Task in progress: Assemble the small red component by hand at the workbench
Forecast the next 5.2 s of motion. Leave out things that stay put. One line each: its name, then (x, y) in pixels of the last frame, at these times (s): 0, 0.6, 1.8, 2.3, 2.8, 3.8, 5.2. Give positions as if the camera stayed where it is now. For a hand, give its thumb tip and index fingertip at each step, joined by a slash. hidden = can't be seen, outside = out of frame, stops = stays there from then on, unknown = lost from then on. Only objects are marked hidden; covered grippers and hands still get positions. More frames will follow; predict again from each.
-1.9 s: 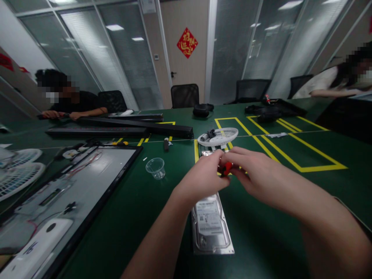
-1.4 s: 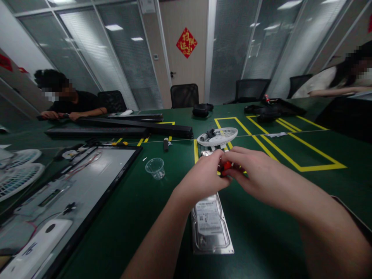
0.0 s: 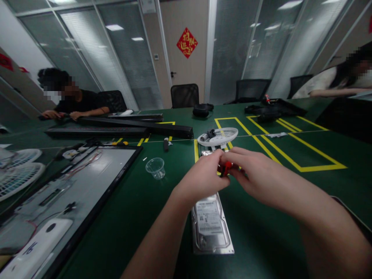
right hand: (234, 168)/(221, 170) (228, 170)/(223, 170) (234, 167)/(220, 169) (232, 167)/(221, 169) (230, 168)/(222, 170) (226, 171)/(223, 170) (228, 167)/(223, 167)

